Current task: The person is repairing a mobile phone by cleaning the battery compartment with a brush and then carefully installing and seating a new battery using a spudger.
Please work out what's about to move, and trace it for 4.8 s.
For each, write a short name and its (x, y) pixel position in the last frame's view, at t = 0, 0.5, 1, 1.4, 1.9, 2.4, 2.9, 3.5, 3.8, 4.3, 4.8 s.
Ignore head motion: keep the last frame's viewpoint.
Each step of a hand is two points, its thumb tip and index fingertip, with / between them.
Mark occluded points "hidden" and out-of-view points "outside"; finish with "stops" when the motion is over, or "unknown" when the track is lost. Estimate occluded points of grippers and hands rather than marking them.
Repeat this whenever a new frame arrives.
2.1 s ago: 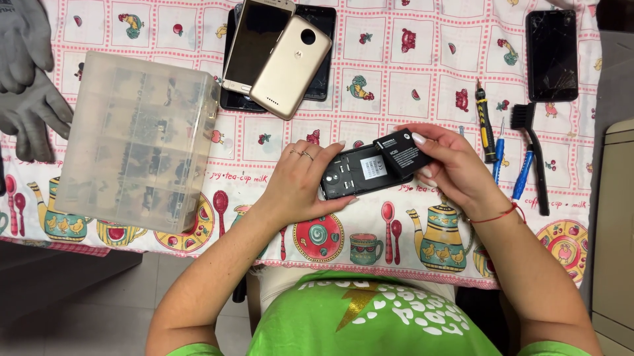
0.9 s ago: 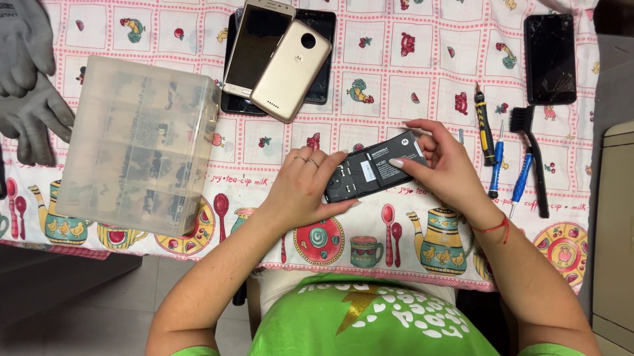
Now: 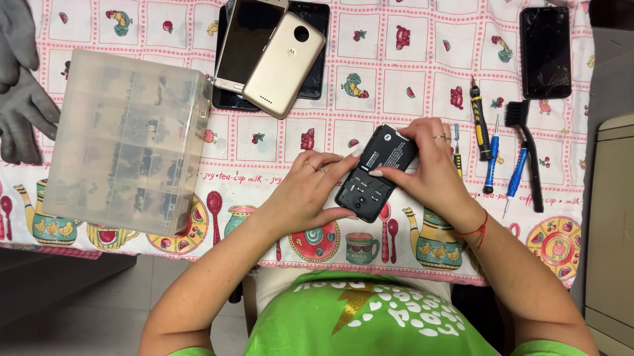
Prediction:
black phone with open back: (376, 173) (375, 175) (363, 189) (360, 190) (361, 190) (361, 187) (360, 184) (360, 184) (359, 182) (360, 174) (380, 162)
black Motorola battery: (386, 154) (384, 161) (371, 176) (362, 182) (364, 183) (366, 171) (364, 170) (366, 170) (366, 169) (370, 168) (398, 166)
left hand: (356, 216)/(355, 154) (357, 218)/(361, 158) (359, 237)/(370, 170) (359, 238)/(369, 173) (361, 239)/(366, 178) (362, 236)/(363, 182) (360, 233)/(360, 182) (357, 235)/(362, 182) (356, 232)/(364, 164) (350, 226)/(357, 157) (329, 173)/(333, 140)
right hand: (378, 172)/(399, 134) (371, 181)/(389, 145) (357, 193)/(363, 155) (358, 211)/(361, 155) (369, 245)/(361, 168) (361, 241)/(356, 189) (361, 239)/(353, 188) (362, 242)/(358, 191) (359, 240)/(357, 178) (367, 181)/(378, 141) (399, 158)/(426, 159)

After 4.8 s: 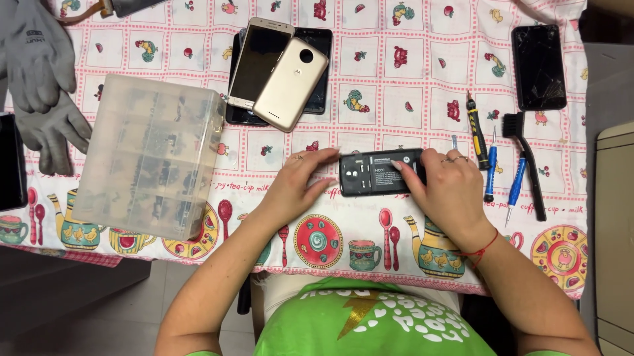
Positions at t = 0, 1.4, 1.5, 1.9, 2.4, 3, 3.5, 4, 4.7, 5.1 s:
black phone with open back: (382, 172) (366, 176) (366, 177) (364, 177) (366, 175) (375, 186) stops
black Motorola battery: (393, 171) (375, 177) (376, 178) (373, 183) stops
black cleaning brush: (529, 161) (529, 161) (529, 161) (529, 161) (518, 141) (417, 172) (390, 160) (388, 159) (387, 210) (407, 214)
left hand: (334, 182)/(337, 151) (279, 138)/(262, 130) (281, 138)/(265, 132) (347, 202)/(339, 152) (344, 199)/(333, 148) (343, 212)/(340, 153) (343, 209)/(336, 145) (342, 209)/(336, 143) (339, 211)/(339, 150) (344, 222)/(340, 154)
right hand: (400, 167)/(427, 169) (383, 186)/(397, 158) (384, 186)/(396, 158) (422, 160)/(435, 132) (518, 140)/(527, 141) (385, 172)/(372, 146) (360, 158)/(352, 147) (353, 168)/(354, 165) (349, 207)/(353, 207) (372, 215)/(366, 209)

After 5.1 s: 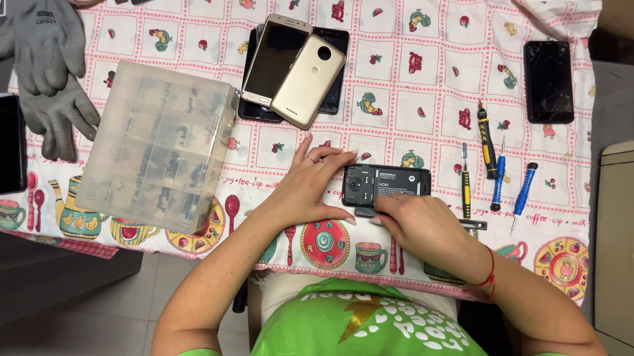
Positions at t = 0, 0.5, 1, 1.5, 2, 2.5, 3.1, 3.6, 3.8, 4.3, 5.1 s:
black cleaning brush: (418, 218) (395, 208) (411, 178) (405, 215) (417, 190) (430, 161) (422, 201) (432, 226) (440, 225) (440, 168) (462, 222)
left hand: (354, 223)/(353, 155) (351, 213)/(353, 156) (354, 210)/(351, 146) (348, 214)/(351, 147) (354, 210)/(351, 147) (355, 210)/(352, 150) (354, 210)/(352, 153) (355, 211)/(359, 163) (356, 210)/(360, 174) stops
right hand: (382, 217)/(376, 211) (359, 205)/(357, 204) (376, 175)/(375, 175) (368, 215)/(369, 215) (382, 189)/(381, 187) (393, 160)/(392, 157) (391, 203)/(383, 190) (397, 223)/(394, 217) (401, 221)/(403, 214) (404, 161)/(405, 158) (421, 221)/(418, 215)

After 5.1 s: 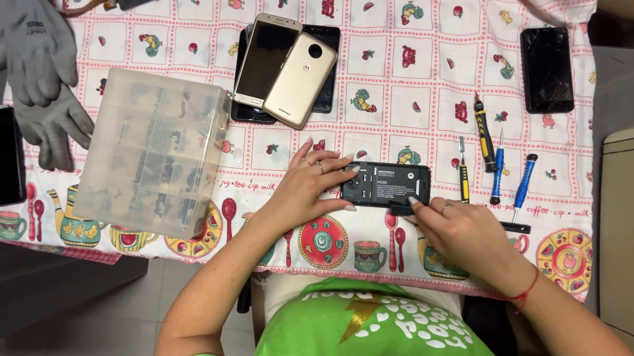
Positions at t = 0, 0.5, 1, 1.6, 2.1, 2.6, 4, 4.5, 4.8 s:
black cleaning brush: (459, 219) (448, 177) (495, 166) (485, 178) (480, 226) (481, 211) (464, 203) (460, 200) (464, 179)
right hand: (419, 218)/(416, 212) (412, 176)/(408, 168) (446, 167)/(462, 168) (445, 176)/(445, 168) (441, 226)/(439, 216) (431, 204)/(431, 199) (424, 210)/(429, 173) (428, 205)/(428, 170) (440, 166)/(429, 158)

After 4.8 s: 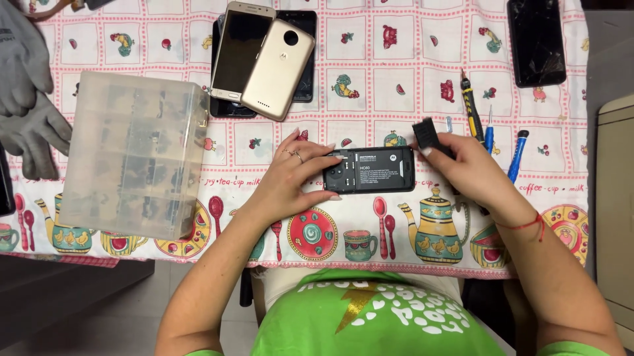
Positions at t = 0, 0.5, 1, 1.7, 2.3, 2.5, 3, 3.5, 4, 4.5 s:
black phone with open back: (369, 170) (368, 165) (364, 166) (362, 164) (370, 170) (371, 173) (372, 175) (366, 170) (364, 172) (356, 157)
black Motorola battery: (379, 168) (378, 164) (376, 168) (374, 166) hidden hidden hidden (378, 174) (376, 173) (367, 155)
black cleaning brush: (451, 161) (443, 158) (440, 161) (438, 159) (443, 164) (447, 167) (445, 169) (450, 162) (449, 165) (432, 175)
left hand: (339, 198)/(338, 160) (340, 195)/(335, 154) (333, 185)/(336, 160) (325, 182)/(330, 167) (325, 182)/(332, 171) (325, 186)/(332, 176) (330, 191)/(336, 178) (330, 186)/(332, 170) (326, 185)/(330, 171) (320, 170)/(325, 152)
right hand: (425, 149)/(415, 142) (421, 142)/(412, 136) (416, 154)/(402, 151) (408, 150)/(397, 145) (413, 168)/(405, 156) (417, 170)/(410, 160) (416, 166)/(413, 160) (421, 160)/(410, 151) (432, 148)/(405, 145) (414, 160)/(399, 158)

